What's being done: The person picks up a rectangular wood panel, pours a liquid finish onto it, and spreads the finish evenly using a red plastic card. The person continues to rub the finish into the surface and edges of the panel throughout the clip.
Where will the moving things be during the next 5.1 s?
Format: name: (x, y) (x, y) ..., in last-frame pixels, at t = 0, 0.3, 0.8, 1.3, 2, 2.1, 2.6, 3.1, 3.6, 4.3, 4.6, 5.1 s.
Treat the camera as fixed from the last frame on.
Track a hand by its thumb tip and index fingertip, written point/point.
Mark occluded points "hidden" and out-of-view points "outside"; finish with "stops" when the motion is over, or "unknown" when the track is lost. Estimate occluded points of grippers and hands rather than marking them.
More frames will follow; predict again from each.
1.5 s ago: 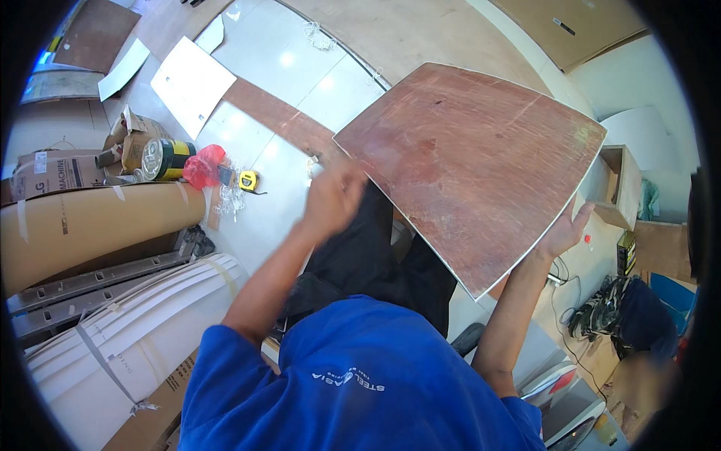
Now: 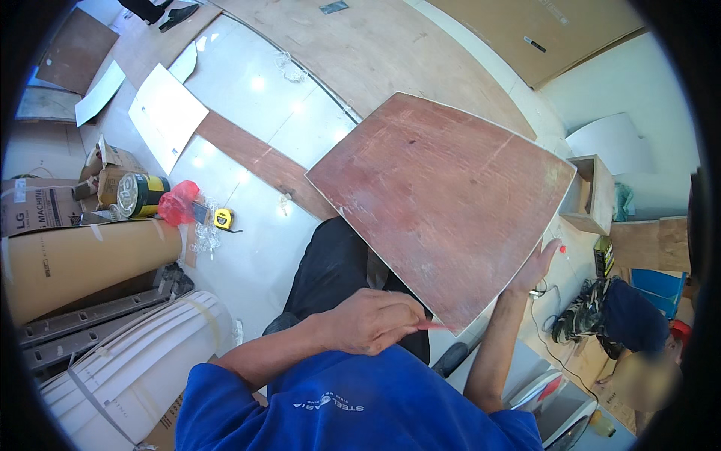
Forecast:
rectangular wood panel with white back and hinges: (442, 197) (436, 198) (426, 198) (426, 197) (472, 200) (484, 194) (494, 158) (488, 142) (482, 134) (478, 150) (473, 159) (477, 185)
red plastic spreader card: (431, 325) (342, 191) (293, 167) (298, 156) (303, 100) (314, 78) (366, 35) (344, 27) (252, 175) (177, 265) (287, 241) (318, 228)
left hand: (405, 323)/(406, 317) (333, 186)/(333, 184) (279, 160)/(291, 157) (290, 144)/(302, 147) (298, 86)/(311, 87) (308, 65)/(320, 70) (353, 26)/(365, 30) (327, 35)/(328, 37) (244, 182)/(241, 184) (168, 276)/(169, 279) (257, 251)/(256, 245) (295, 229)/(304, 225)
right hand: (559, 240)/(528, 212) (543, 253)/(511, 232) (524, 252)/(493, 241) (505, 274)/(476, 265) (544, 299)/(526, 269) (548, 301)/(537, 267) (551, 227)/(544, 220) (565, 206)/(549, 201) (557, 198)/(544, 194) (550, 200)/(531, 199) (542, 215)/(526, 210) (541, 223)/(518, 231)

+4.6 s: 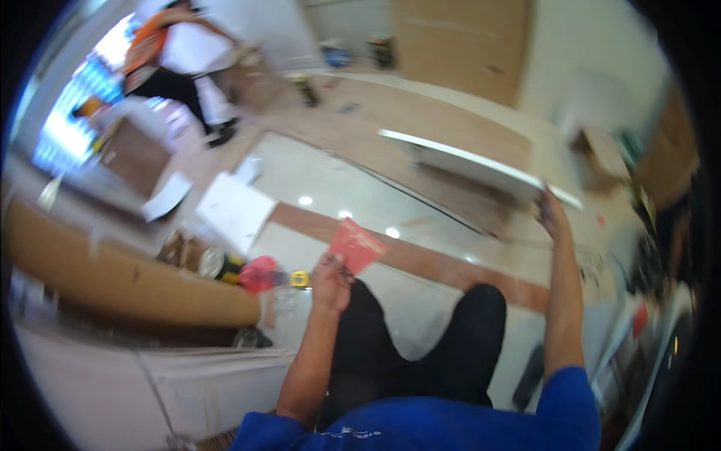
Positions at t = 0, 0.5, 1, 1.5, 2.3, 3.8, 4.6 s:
rectangular wood panel with white back and hinges: (479, 173) (482, 182) (480, 169) (507, 195) (507, 208) (508, 220) (305, 320)
red plastic spreader card: (355, 246) (377, 244) (377, 238) (372, 230) (391, 234) (459, 187) (224, 304)
left hand: (334, 256)/(332, 254) (360, 246)/(366, 244) (362, 241)/(365, 239) (358, 232)/(363, 233) (378, 239)/(380, 239) (448, 171)/(450, 172) (210, 287)/(222, 286)
right hand: (545, 181)/(538, 192) (543, 183)/(533, 203) (526, 165)/(518, 182) (553, 195)/(544, 214) (580, 234)/(564, 247) (576, 253)/(569, 271) (375, 360)/(377, 369)

